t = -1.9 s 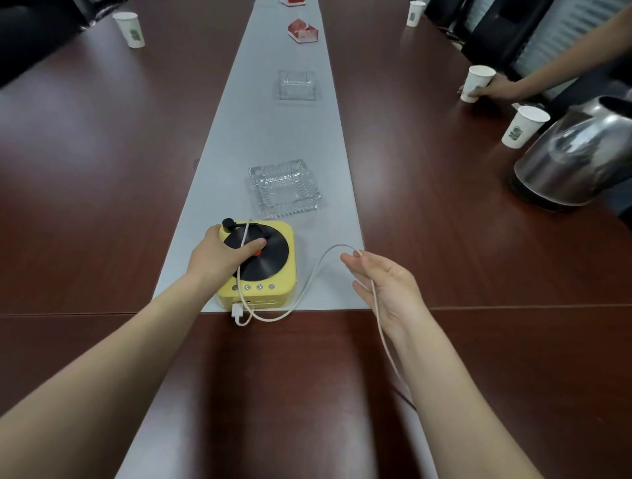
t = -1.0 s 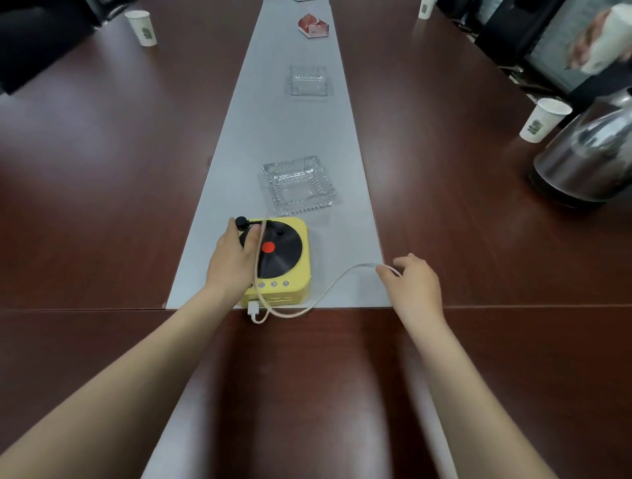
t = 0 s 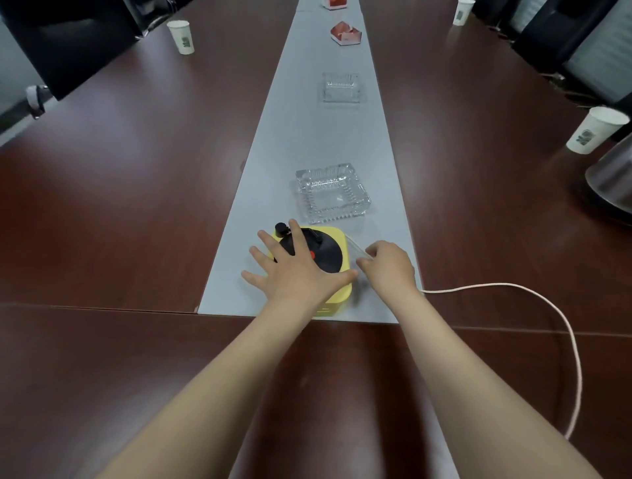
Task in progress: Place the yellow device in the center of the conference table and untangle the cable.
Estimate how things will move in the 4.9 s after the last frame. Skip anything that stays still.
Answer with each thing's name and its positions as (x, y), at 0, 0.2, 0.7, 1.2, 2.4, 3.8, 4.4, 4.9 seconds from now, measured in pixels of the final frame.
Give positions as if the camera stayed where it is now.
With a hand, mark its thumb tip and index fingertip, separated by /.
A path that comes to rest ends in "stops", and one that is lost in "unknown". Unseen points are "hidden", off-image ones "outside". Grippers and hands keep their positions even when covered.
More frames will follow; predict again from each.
yellow record-player-style speaker: (314, 267) (309, 267) (308, 267) (309, 268) (298, 268) (299, 274) stops
white charging cable: (439, 291) (442, 293) (446, 294) (450, 299) (457, 296) (391, 322) (325, 338) (295, 359)
left hand: (357, 268)/(288, 215) (366, 271)/(298, 212) (352, 272)/(294, 213) (359, 264)/(283, 219) (343, 263)/(277, 211) unknown
right hand: (362, 258)/(367, 259) (371, 259)/(368, 261) (377, 254)/(375, 258) (380, 258)/(383, 264) (496, 318)/(501, 317) outside unknown

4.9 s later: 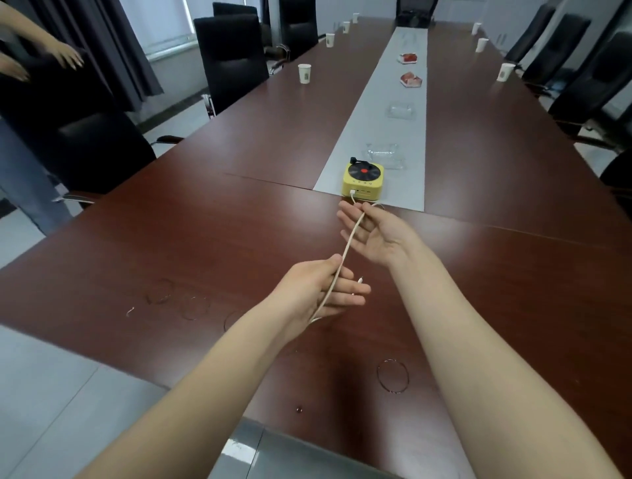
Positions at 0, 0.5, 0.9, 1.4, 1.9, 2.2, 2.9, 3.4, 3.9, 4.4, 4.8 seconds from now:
white charging cable: (345, 255) (310, 303) (291, 369) (286, 382) (287, 371) (291, 348) (338, 311) stops
left hand: (340, 252)/(353, 275) (307, 329)/(329, 356) (267, 425)/(282, 444) (258, 453)/(268, 465) (255, 429)/(259, 440) (241, 407)/(250, 424) (308, 192)/(311, 195) (337, 166)/(339, 170) (354, 171)/(346, 166) (359, 181)/(347, 167) (358, 183)/(356, 169)
right hand: (358, 206)/(357, 207) (317, 231)/(317, 235) (300, 317)/(291, 322) (289, 363)/(282, 368) (285, 371)/(285, 386) (288, 362)/(283, 372) (364, 207)/(365, 207) (387, 170)/(393, 179) (381, 174)/(381, 175) stops

